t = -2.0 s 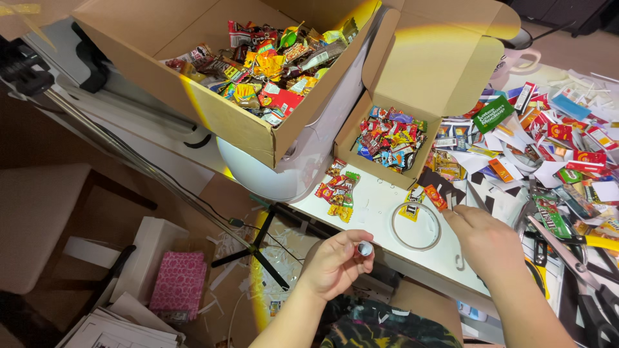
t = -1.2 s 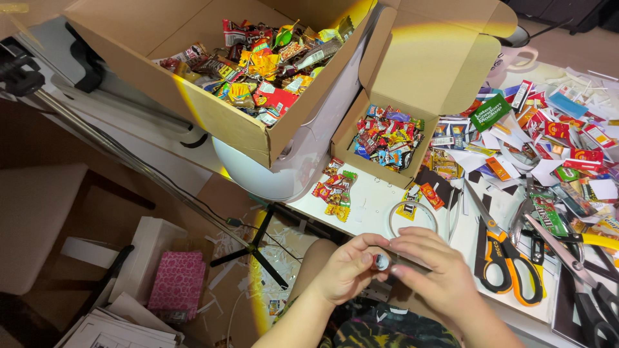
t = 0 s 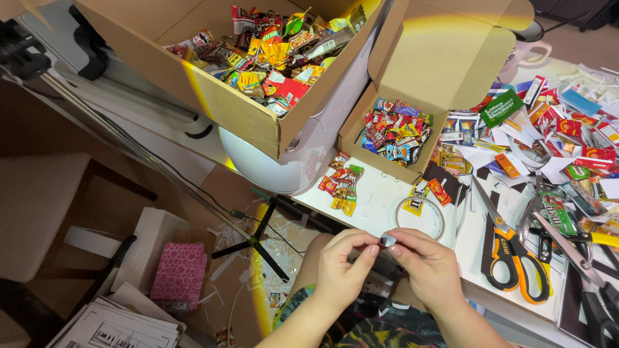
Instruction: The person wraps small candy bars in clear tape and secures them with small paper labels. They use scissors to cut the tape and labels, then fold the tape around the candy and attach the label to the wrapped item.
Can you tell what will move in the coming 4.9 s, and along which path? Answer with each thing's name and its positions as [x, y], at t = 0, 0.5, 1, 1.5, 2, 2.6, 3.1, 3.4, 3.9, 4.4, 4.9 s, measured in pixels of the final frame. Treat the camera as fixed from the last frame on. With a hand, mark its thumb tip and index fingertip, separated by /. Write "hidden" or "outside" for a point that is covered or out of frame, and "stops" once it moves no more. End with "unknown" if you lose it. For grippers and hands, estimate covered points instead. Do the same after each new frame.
miniature red Doritos packet: [386, 243] [383, 246] [383, 244] [383, 247] [379, 258] [380, 260] [382, 253] [381, 254] [385, 262] [380, 268] [385, 267]
left hand: [376, 247]/[377, 244] [374, 247]/[373, 243] [378, 251]/[377, 241] [376, 252]/[375, 243] [374, 258]/[375, 243] [373, 261]/[376, 250] [374, 257]/[375, 251] [379, 257]/[378, 250] [381, 258]/[377, 260] [377, 265]/[389, 263] [380, 271]/[389, 265]
right hand: [392, 249]/[390, 235] [392, 248]/[389, 239] [391, 250]/[389, 237] [393, 249]/[390, 239] [387, 266]/[382, 246] [388, 265]/[384, 254] [390, 260]/[388, 252] [389, 260]/[387, 253] [386, 256]/[387, 260] [391, 260]/[388, 260] [389, 269]/[383, 263]

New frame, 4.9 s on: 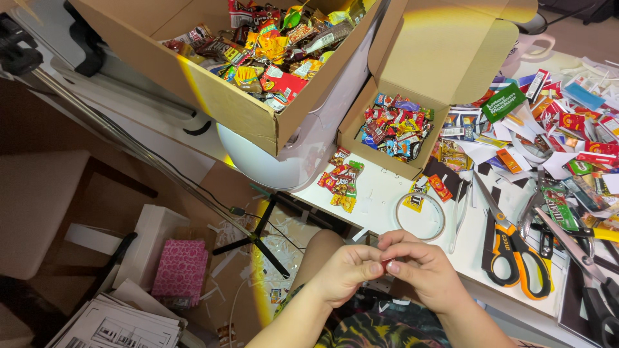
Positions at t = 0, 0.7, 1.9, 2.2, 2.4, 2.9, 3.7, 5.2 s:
miniature red Doritos packet: [386, 264] [374, 258] [377, 266] [377, 266] [376, 258] [376, 256] [377, 258] [383, 260]
left hand: [381, 268]/[389, 262] [378, 264]/[371, 255] [377, 267]/[372, 257] [377, 265]/[374, 258] [375, 262]/[369, 252] [371, 261]/[368, 249] [378, 259]/[372, 252] [380, 275]/[376, 243]
right hand: [390, 266]/[384, 260] [388, 262]/[386, 239] [389, 255]/[392, 235] [388, 255]/[393, 237] [390, 254]/[394, 233] [389, 259]/[395, 237] [387, 252]/[390, 233] [384, 272]/[393, 252]

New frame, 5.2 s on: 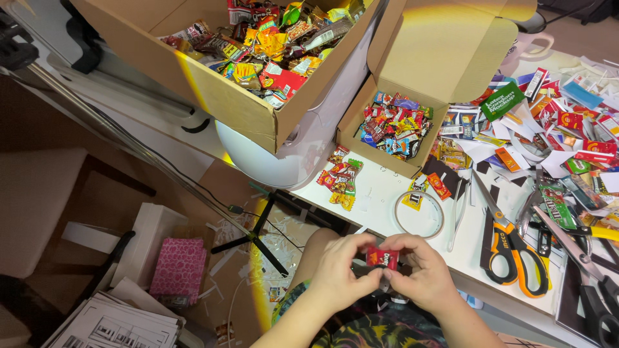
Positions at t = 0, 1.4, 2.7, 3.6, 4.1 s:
miniature red Doritos packet: [382, 258] [376, 250] [388, 251] [399, 248] [400, 253]
left hand: [379, 273]/[376, 241] [368, 253]/[362, 253] [389, 257]/[385, 246] [402, 257]/[398, 244] [406, 261]/[399, 247]
right hand: [384, 270]/[392, 250] [385, 265]/[386, 236] [386, 272]/[391, 231] [414, 248]/[411, 247] [411, 249]/[410, 258]

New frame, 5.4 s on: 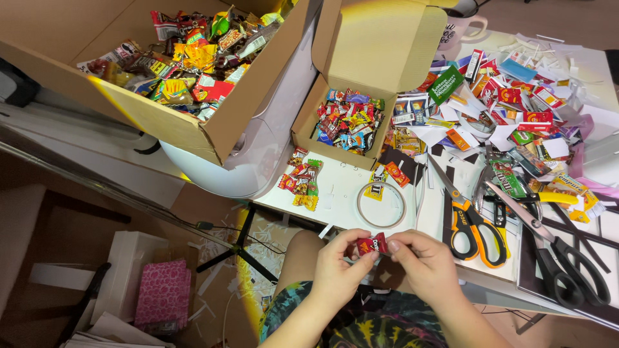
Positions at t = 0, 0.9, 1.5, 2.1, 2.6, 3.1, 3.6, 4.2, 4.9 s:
miniature red Doritos packet: [371, 245] [358, 230] [362, 227] [359, 228] [357, 229] [354, 231] [353, 232] [345, 233] [341, 233]
black-handled pinking shears: [536, 224] [515, 208] [528, 217] [533, 215] [536, 223] [439, 259] [378, 272] [371, 270] [370, 268]
left hand: [375, 253]/[370, 237] [363, 240]/[354, 225] [369, 236]/[358, 225] [366, 236]/[355, 220] [364, 237]/[354, 222] [361, 239]/[351, 223] [358, 241]/[350, 223] [351, 242]/[343, 226] [349, 242]/[340, 226]
right hand: [392, 244]/[387, 245] [543, 234]/[543, 219] [558, 275]/[560, 234] [548, 274]/[550, 230] [537, 285]/[541, 234] [434, 310]/[443, 252] [386, 277]/[384, 318] [391, 331]/[377, 273] [388, 329]/[379, 272]

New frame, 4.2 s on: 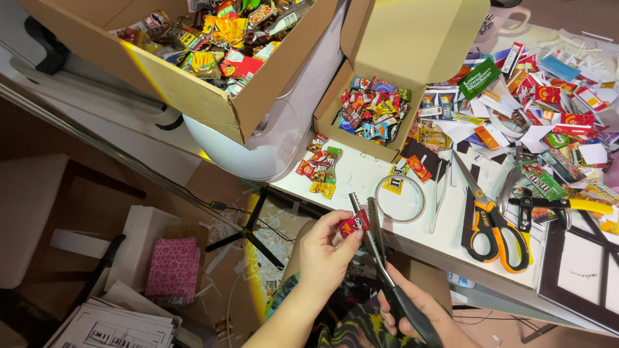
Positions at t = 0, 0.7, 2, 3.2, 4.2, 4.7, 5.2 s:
miniature red Doritos packet: [354, 224] [350, 224] [354, 224] [356, 227] [363, 233] stops
left hand: [360, 234]/[352, 217] [358, 233]/[348, 218] [362, 236]/[351, 219] [356, 231]/[337, 222] [370, 248]/[362, 227] stops
right hand: [397, 324]/[384, 266] [394, 322]/[387, 265] [400, 316]/[393, 260] [412, 330]/[384, 264] stops

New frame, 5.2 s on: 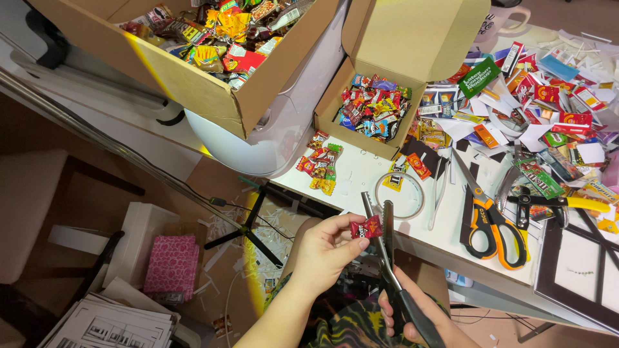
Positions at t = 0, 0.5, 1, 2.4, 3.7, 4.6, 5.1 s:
miniature red Doritos packet: [366, 228] [365, 228] [365, 229] [366, 227] [358, 229] [353, 236] [353, 232]
left hand: [367, 243]/[365, 221] [366, 242]/[364, 221] [367, 243]/[365, 222] [368, 242]/[365, 221] [354, 236]/[360, 223] [344, 231]/[369, 223] [345, 228]/[360, 217]
right hand: [408, 327]/[390, 266] [406, 326]/[391, 268] [400, 327]/[390, 265] [390, 321]/[392, 260] [418, 326]/[372, 304] [414, 320]/[369, 309] [415, 320]/[381, 264]

